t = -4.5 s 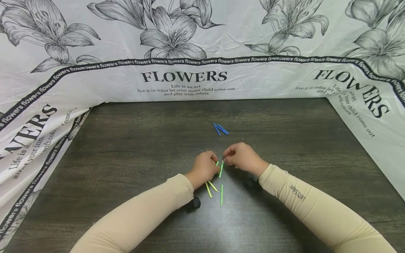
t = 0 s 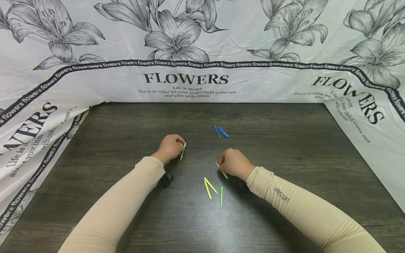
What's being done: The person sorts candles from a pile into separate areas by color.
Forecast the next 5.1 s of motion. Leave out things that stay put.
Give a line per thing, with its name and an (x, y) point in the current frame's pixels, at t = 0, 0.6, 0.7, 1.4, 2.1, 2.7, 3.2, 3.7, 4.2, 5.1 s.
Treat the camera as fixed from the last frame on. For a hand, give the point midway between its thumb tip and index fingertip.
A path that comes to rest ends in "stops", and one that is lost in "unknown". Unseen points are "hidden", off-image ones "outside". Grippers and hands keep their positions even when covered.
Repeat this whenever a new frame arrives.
green candle: (222, 171) (223, 170) (223, 170) (223, 170) (213, 160) (201, 152) (196, 150) (192, 149) (190, 149) (188, 151)
right hand: (218, 169) (218, 170) (218, 169) (219, 169) (208, 158) (197, 149) (192, 147) (189, 145) (187, 146) (185, 146)

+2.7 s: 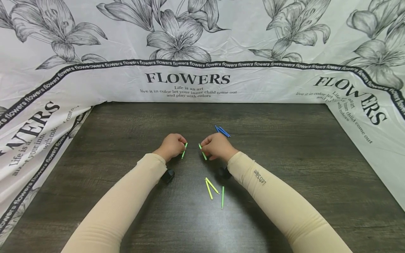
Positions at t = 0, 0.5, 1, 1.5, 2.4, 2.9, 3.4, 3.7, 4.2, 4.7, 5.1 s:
green candle: (202, 152) (198, 150) (193, 149) (191, 149) stops
right hand: (199, 149) (194, 147) (190, 145) (189, 145) (187, 146) (188, 146) (196, 150) (202, 158) (214, 171) (220, 181) (222, 189)

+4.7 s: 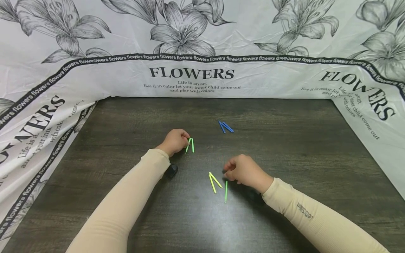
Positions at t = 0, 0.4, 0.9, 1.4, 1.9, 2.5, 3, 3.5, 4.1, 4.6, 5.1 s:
green candle: (226, 191) (226, 191) (226, 191) (225, 191) (226, 191) (230, 190) (228, 187) (231, 187) (225, 168) (215, 153) (207, 148)
right hand: (223, 176) (226, 183) (225, 189) (224, 190) (224, 189) (227, 189) (227, 190) (228, 187) (221, 167) (212, 151) (204, 145)

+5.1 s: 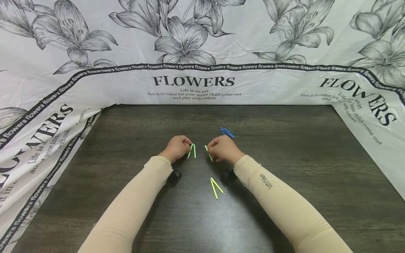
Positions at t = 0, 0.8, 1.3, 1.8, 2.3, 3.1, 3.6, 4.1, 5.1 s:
green candle: (209, 153) (200, 151) (197, 150) stops
left hand: (189, 147) (189, 146) (189, 146) (189, 147) (189, 147) (189, 146) (189, 146) (190, 147) (201, 168)
right hand: (205, 150) (197, 148) (195, 147) (195, 148) (195, 148) (194, 149) (195, 149) (197, 151) (213, 171)

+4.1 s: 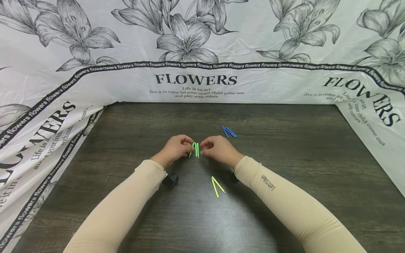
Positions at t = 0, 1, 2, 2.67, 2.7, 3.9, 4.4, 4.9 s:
left hand: (192, 146) (202, 167) (210, 183) (211, 186) stops
right hand: (199, 150) (214, 170) (217, 182) (219, 186) stops

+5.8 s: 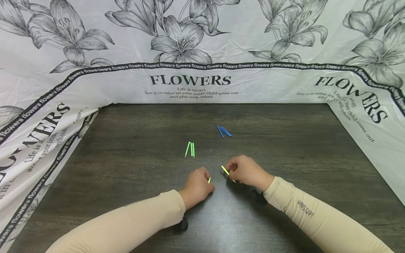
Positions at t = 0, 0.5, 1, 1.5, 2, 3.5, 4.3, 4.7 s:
yellow candle: (208, 184) (208, 184) (211, 186) (214, 182) (218, 176) (245, 155) (254, 148) (259, 147)
yellow candle: (228, 174) (237, 166) (244, 159) (249, 154) (255, 148) (264, 149) stops
left hand: (209, 185) (209, 186) (212, 184) (214, 180) (217, 173) (243, 152) (253, 146) (258, 145)
right hand: (228, 175) (235, 167) (243, 160) (249, 154) (253, 148) (264, 149) stops

